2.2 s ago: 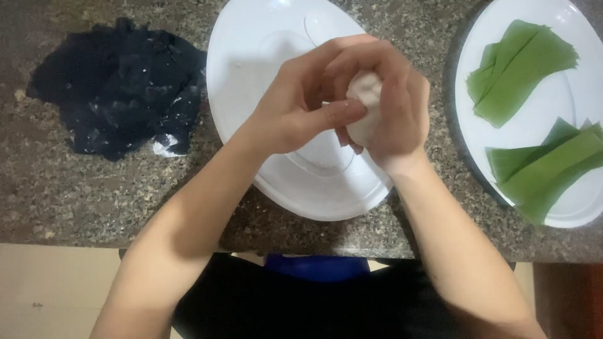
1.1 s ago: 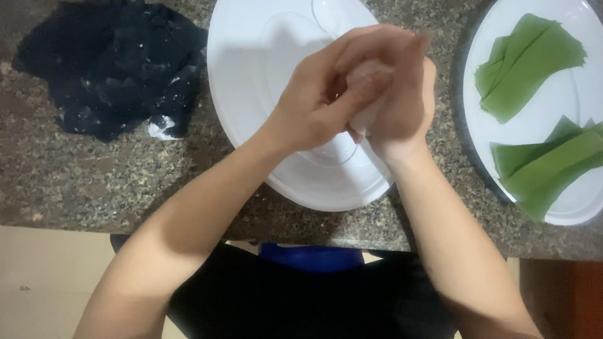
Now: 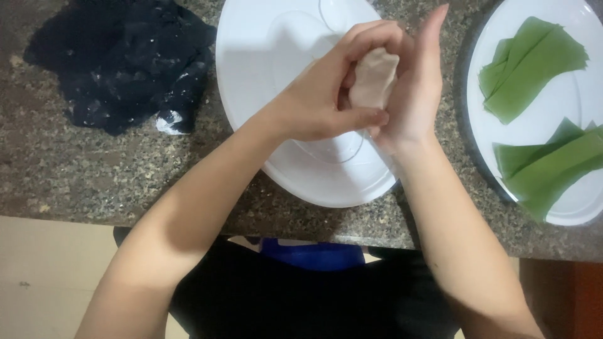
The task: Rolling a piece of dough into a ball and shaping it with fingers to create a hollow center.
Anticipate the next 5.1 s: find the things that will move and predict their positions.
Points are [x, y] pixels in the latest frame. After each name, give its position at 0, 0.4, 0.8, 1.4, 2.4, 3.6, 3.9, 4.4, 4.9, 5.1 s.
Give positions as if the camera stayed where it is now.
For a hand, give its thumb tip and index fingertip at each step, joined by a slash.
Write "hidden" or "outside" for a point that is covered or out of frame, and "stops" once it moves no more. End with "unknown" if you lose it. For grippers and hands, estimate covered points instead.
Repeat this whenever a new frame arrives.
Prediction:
piece of white dough: [373, 81] [380, 77] [371, 84] [376, 77] [373, 68] [375, 74] [370, 77] [368, 78] [374, 76] [375, 74]
left hand: [390, 116]/[400, 33] [386, 106]/[398, 31] [382, 116]/[392, 44] [382, 112]/[395, 46] [375, 95]/[384, 47] [376, 78]/[367, 77] [374, 79]/[384, 49] [374, 80]/[383, 47] [367, 87]/[380, 48] [362, 83]/[381, 50]
right hand: [438, 12]/[357, 65] [454, 11]/[370, 69] [438, 12]/[359, 64] [450, 7]/[367, 59] [364, 42]/[354, 27] [425, 8]/[353, 23] [415, 15]/[349, 33] [401, 24]/[348, 31] [356, 56]/[347, 24] [360, 53]/[347, 16]

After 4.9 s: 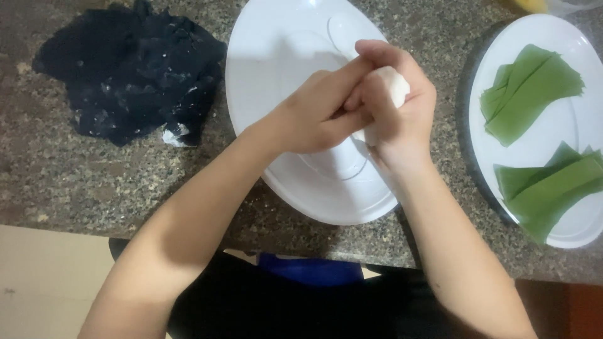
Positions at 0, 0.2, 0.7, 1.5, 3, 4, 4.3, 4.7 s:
piece of white dough: [383, 100] [384, 99] [381, 105] [398, 30] [391, 58] [384, 57] [381, 55] [380, 60]
left hand: [376, 111]/[389, 73] [372, 107]/[390, 75] [383, 111]/[388, 83] [372, 51]/[383, 14] [381, 84]/[385, 12] [356, 60]/[376, 25] [359, 62]/[375, 30] [363, 67]/[371, 31]
right hand: [367, 81]/[359, 50] [370, 78]/[358, 42] [463, 62]/[355, 58] [505, 53]/outside [379, 87]/[424, 33] [387, 63]/[400, 34] [383, 63]/[386, 33] [382, 64]/[387, 39]

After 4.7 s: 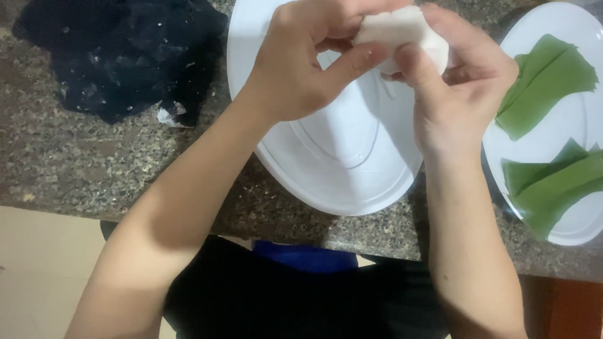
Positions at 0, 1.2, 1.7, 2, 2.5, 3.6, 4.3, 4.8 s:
piece of white dough: [401, 40] [397, 50] [396, 50] [394, 25] [390, 28] [388, 30] [382, 34] [391, 47]
left hand: [382, 46]/[394, 5] [391, 57]/[401, 19] [377, 33]/[387, 22] [376, 41]/outside [371, 26]/[365, 11] [365, 23]/[349, 17] [358, 27]/[340, 24] [372, 51]/[370, 15]
right hand: [403, 43]/[409, 16] [406, 52]/[398, 34] [391, 39]/[392, 29] [373, 53]/[382, 21] [370, 82]/[374, 46] [384, 61]/[370, 29] [369, 70]/[369, 25] [375, 51]/[382, 38]

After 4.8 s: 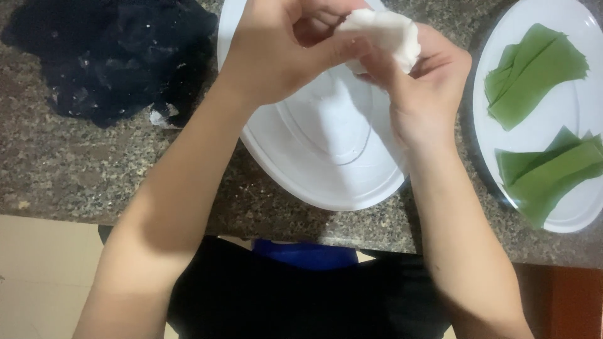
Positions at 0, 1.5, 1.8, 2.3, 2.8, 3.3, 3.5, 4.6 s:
piece of white dough: [380, 41] [377, 37] [374, 41] [376, 38] [375, 24] [387, 33] [386, 20] [379, 5]
left hand: [361, 46]/[357, 10] [358, 31]/outside [367, 38]/outside [364, 20]/outside [351, 16]/outside [363, 19]/[380, 39] [355, 14]/[375, 37] [367, 34]/outside
right hand: [364, 46]/[371, 33] [380, 64]/[370, 11] [375, 54]/[369, 2] [373, 52]/outside [377, 42]/[395, 6] [397, 45]/[385, 15] [437, 32]/outside [370, 68]/outside

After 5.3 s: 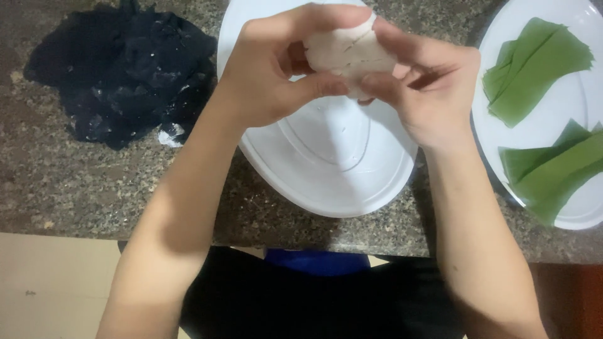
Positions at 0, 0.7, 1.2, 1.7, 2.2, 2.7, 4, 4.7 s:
piece of white dough: [350, 53] [354, 60] [349, 44] [354, 58] [351, 56] [354, 55] [362, 58] [369, 54]
left hand: [352, 83]/[357, 18] [356, 66]/[364, 33] [341, 53]/[352, 11] [352, 53]/[359, 25] [345, 49]/[360, 26] [350, 47]/[353, 43] [352, 61]/[355, 47] [347, 55]/[349, 51]
right hand: [362, 75]/[375, 30] [365, 54]/[370, 41] [343, 71]/[365, 19] [359, 59]/[364, 40] [360, 58]/[367, 36] [365, 50]/[362, 47] [379, 48]/[365, 54] [376, 53]/[396, 14]

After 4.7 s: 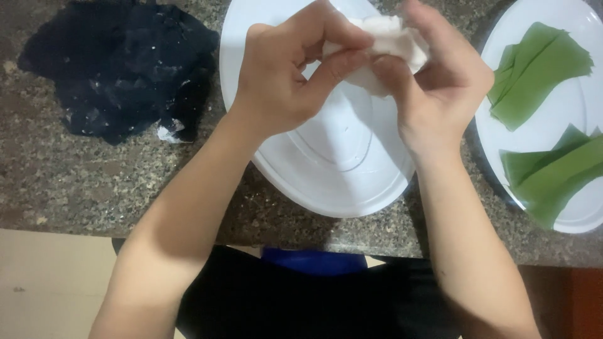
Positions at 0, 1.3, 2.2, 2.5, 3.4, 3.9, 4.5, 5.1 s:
piece of white dough: [381, 51] [377, 52] [374, 59] [368, 59] [373, 57] [366, 54] [366, 56] [369, 63]
left hand: [360, 51]/[362, 47] [351, 44]/[354, 27] [358, 47]/[360, 38] [354, 49]/[360, 43] [359, 47]/[364, 34] [356, 41]/[350, 28] [356, 64]/[353, 30] [357, 55]/[356, 48]
right hand: [386, 51]/[409, 11] [387, 52]/[395, 25] [379, 55]/[389, 38] [390, 47]/[385, 41] [383, 51]/[401, 15] [389, 52]/outside [405, 60]/outside [363, 60]/[365, 63]

